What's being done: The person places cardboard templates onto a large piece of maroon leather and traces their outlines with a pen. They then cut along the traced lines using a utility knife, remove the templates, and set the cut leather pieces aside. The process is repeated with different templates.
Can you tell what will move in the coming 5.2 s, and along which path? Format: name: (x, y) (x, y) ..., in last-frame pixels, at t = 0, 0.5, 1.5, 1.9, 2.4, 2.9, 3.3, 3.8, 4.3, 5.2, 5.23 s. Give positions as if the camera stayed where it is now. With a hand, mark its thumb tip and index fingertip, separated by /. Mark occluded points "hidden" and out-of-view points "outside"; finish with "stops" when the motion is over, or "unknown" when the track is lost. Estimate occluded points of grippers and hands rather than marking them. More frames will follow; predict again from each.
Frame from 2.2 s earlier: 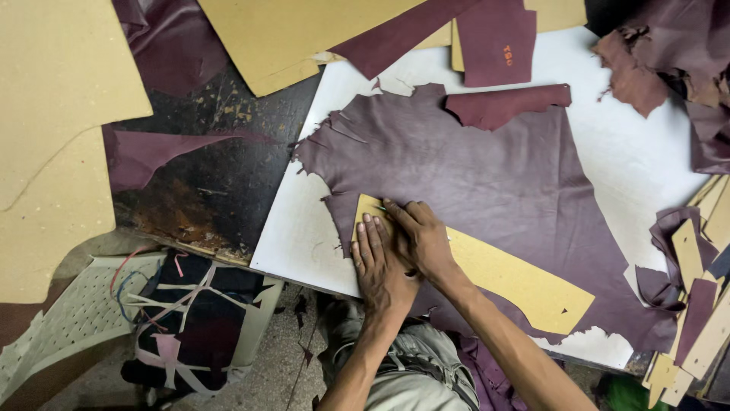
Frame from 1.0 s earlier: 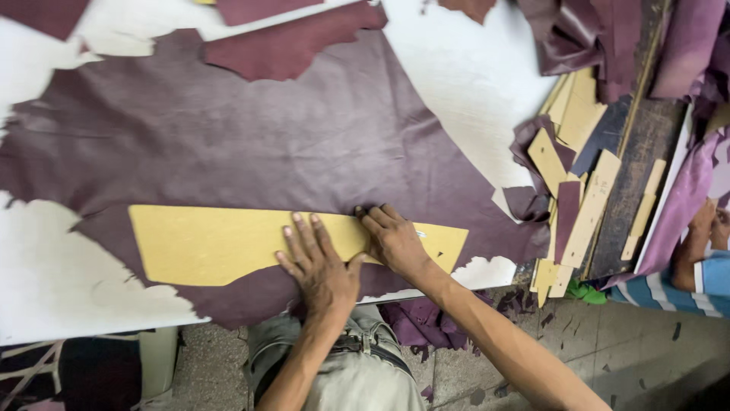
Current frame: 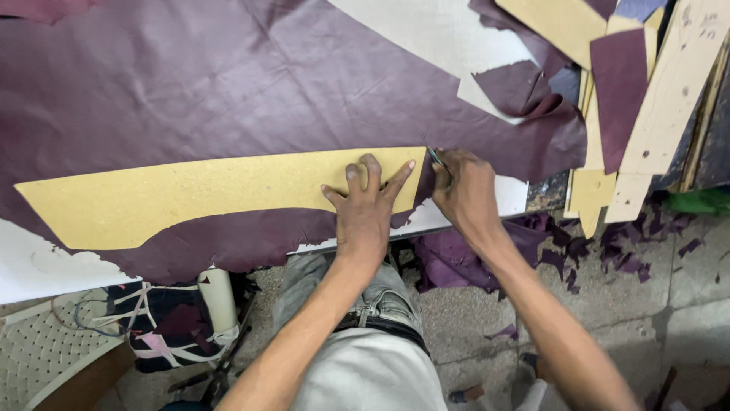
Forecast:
teal utility knife: (437, 160) (329, 174) (94, 204) (56, 181) (141, 211) (219, 238) (276, 257) (253, 229) (307, 218) (387, 231) (387, 229)
long curved cardboard template: (228, 187) (233, 187) (231, 183) (217, 186) (207, 192) (224, 185) (230, 189) (254, 181) (219, 191) (234, 190) (236, 189)
left hand: (372, 215)/(408, 161) (381, 213)/(392, 164) (133, 201)/(102, 160) (161, 207)/(143, 166) (157, 208)/(138, 173) (167, 196)/(147, 168) (152, 179)/(137, 162) (199, 181)/(227, 140) (143, 199)/(216, 157) (189, 223)/(193, 154) (192, 223)/(190, 154)
right hand: (442, 167)/(439, 156) (420, 241)/(420, 219) (98, 218)/(97, 201) (59, 191)/(58, 174) (148, 273)/(124, 258) (159, 253)/(115, 233) (244, 262)/(224, 248) (225, 254)/(198, 234) (276, 236)/(238, 207) (403, 246)/(383, 224) (403, 245)/(381, 222)

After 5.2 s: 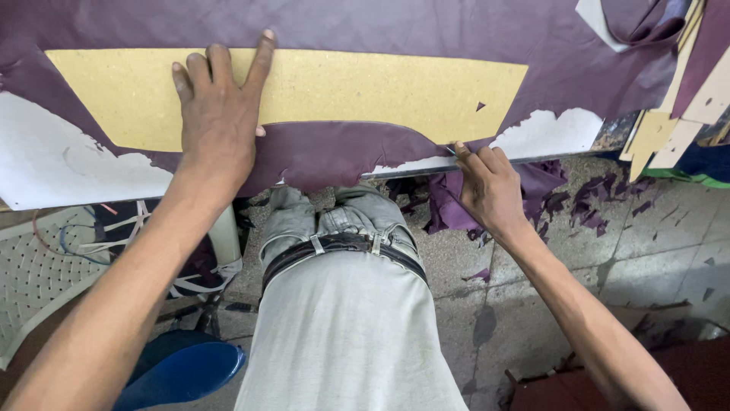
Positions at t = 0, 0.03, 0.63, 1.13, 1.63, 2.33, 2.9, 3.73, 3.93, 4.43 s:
teal utility knife: (454, 150) (455, 148) (563, 143) (518, 101) (538, 90) (573, 71) (411, 77) outside outside (605, 22)
long curved cardboard template: (297, 88) (298, 88) (284, 85) (345, 74) outside hidden hidden hidden hidden hidden
long cut leather piece: hidden hidden hidden hidden hidden (401, 59) (299, 73) outside outside outside
left hand: (241, 124)/(258, 34) (243, 125)/(253, 34) (239, 125)/(239, 35) (246, 88)/(236, 17) outside (207, 137)/(118, 74) (179, 121)/(119, 76) outside unknown
right hand: (467, 168)/(454, 141) (468, 166)/(453, 139) (505, 155)/(482, 127) (513, 112)/(524, 92) unknown

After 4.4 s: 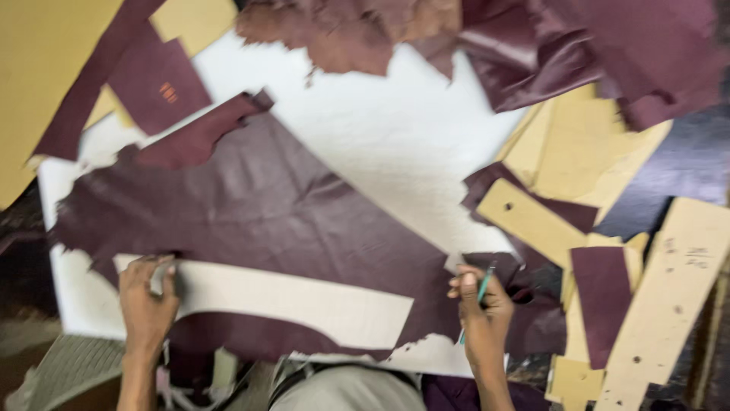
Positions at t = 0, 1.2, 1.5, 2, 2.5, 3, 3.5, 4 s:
teal utility knife: (481, 291) (394, 306) (393, 305) (520, 254) (584, 209) (332, 302) (483, 361) (482, 361)
large maroon leather hide: (257, 211) (234, 208) (214, 210) (212, 221) stops
small rectangular cardboard template with hole: (530, 223) (530, 223) (530, 223) (530, 223) (540, 195) (293, 299) (446, 318) (445, 335)
ragged leather offcut strip: (257, 337) (284, 317) (273, 314) (270, 318) (273, 326) (241, 340) stops
left hand: (175, 265)/(174, 252) (231, 293)/(230, 295) (223, 300)/(218, 290) (383, 367)/(387, 314) (235, 320)/(230, 290) (243, 324)/(237, 296) (233, 326)/(240, 303) (324, 340)/(326, 307)
right hand: (469, 276)/(462, 269) (374, 305)/(385, 318) (373, 303)/(385, 313) (499, 258)/(512, 250) (551, 223)/(571, 203) (332, 315)/(322, 284) (445, 344)/(469, 319) (451, 360)/(468, 330)

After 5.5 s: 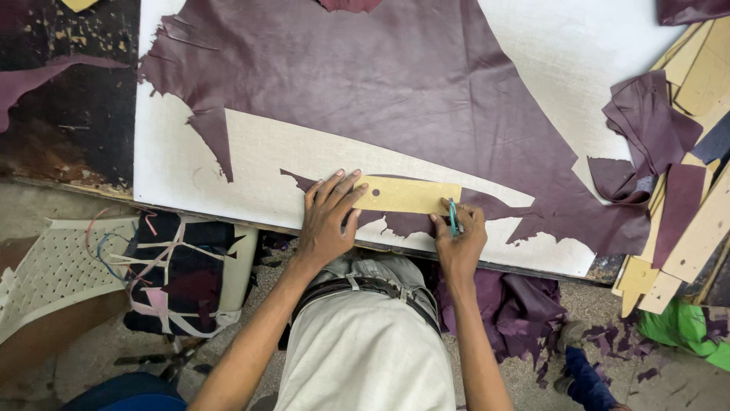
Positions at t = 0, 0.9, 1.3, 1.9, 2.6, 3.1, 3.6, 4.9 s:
teal utility knife: (453, 217) (402, 180) (393, 186) (465, 225) (396, 182) (461, 189) (459, 199) hidden
small rectangular cardboard template with hole: (405, 195) (399, 196) (399, 199) (401, 198) (412, 200) (403, 204) (393, 203) (421, 210)
ragged leather offcut strip: (394, 220) (340, 206) (335, 199) (329, 200) stops
left hand: (356, 213)/(364, 186) (387, 245)/(390, 232) (374, 225)/(374, 215) (358, 215)/(358, 193) (397, 248)/(383, 205) (403, 251)/(409, 203) (400, 241)/(431, 192) (386, 195)/(436, 199)
right hand: (432, 215)/(441, 200) (374, 202)/(389, 178) (369, 202)/(388, 179) (440, 221)/(452, 215) (413, 201)/(405, 169) (465, 214)/(453, 182) (459, 207)/(464, 192) (351, 210)/(352, 194)

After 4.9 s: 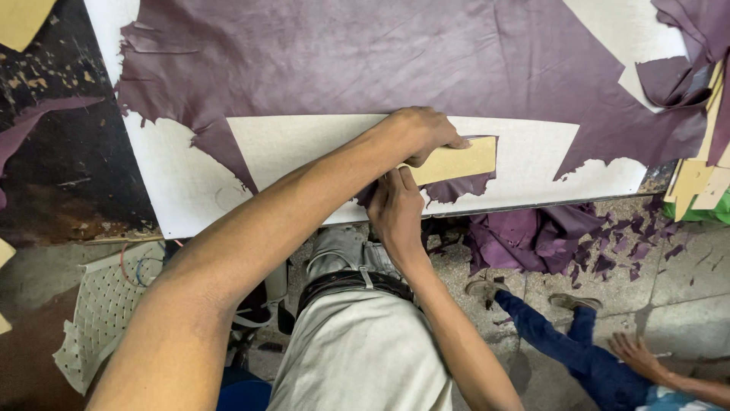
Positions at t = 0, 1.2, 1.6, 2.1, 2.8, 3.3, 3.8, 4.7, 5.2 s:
teal utility knife: hidden (456, 194) (596, 172) (553, 177) (543, 183) (522, 151) (470, 164) (618, 223) (640, 164)
large maroon leather hide: (376, 57) (376, 57) (376, 57) (376, 57) (376, 57) (376, 57) (376, 57) (376, 57) (392, 28)
small rectangular cardboard template with hole: (451, 161) (448, 156) (433, 157) (422, 174) (701, 30) stops
ragged leather offcut strip: (456, 188) (456, 188) (456, 188) (456, 188) (399, 193) (359, 197) (421, 191) (581, 211) hidden
small cut leather rectangle: hidden hidden hidden (403, 158) outside stops
left hand: (412, 155)/(465, 146) (460, 150)/(464, 140) (424, 170)/(462, 135) (437, 174)/(440, 154) (587, 54)/(577, 30) (340, 184)/(316, 170) (417, 184)/(416, 179) (418, 172)/(417, 152) (192, 100)/(170, 102)
right hand: (384, 183)/(381, 167) (413, 218)/(393, 189) (539, 178)/(520, 155) (549, 174)/(546, 165) (538, 178)/(535, 170) (516, 160)/(513, 146) (461, 175)/(465, 166) (584, 206)/(588, 205) (613, 151)/(615, 154)

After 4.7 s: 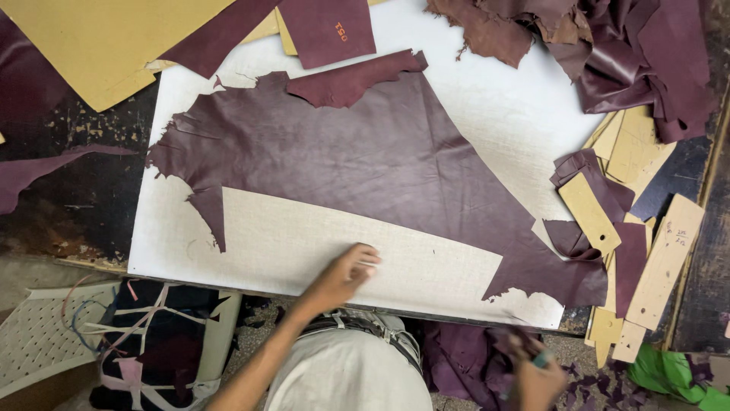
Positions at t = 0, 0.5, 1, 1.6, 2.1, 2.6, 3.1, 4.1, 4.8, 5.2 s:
teal utility knife: (541, 361) (564, 312) (572, 287) (550, 312) (542, 321) (538, 323) (528, 330) (448, 274) (440, 278) (438, 274)
large maroon leather hide: (348, 154) (371, 163) (359, 160) (336, 192) (327, 190) (321, 182) (350, 193) stops
large rounded cardboard template: (120, 40) (120, 40) (120, 40) (120, 40) (120, 40) (120, 40) (120, 40) outside outside outside
left hand: (369, 273)/(373, 257) (205, 177)/(188, 174) (200, 139)/(207, 171) (191, 224)/(151, 211) (433, 234)/(426, 197) (482, 283)/(491, 248) (245, 219)/(217, 192) (145, 17)/(175, 32) outside outside
right hand: (512, 338)/(517, 338) (542, 295)/(545, 298) (526, 271)/(527, 276) (532, 286)/(548, 292) (522, 294)/(535, 304) (521, 294)/(534, 302) (531, 308)/(525, 306) (445, 251)/(438, 263) (435, 265)/(428, 277) (434, 261)/(428, 273)

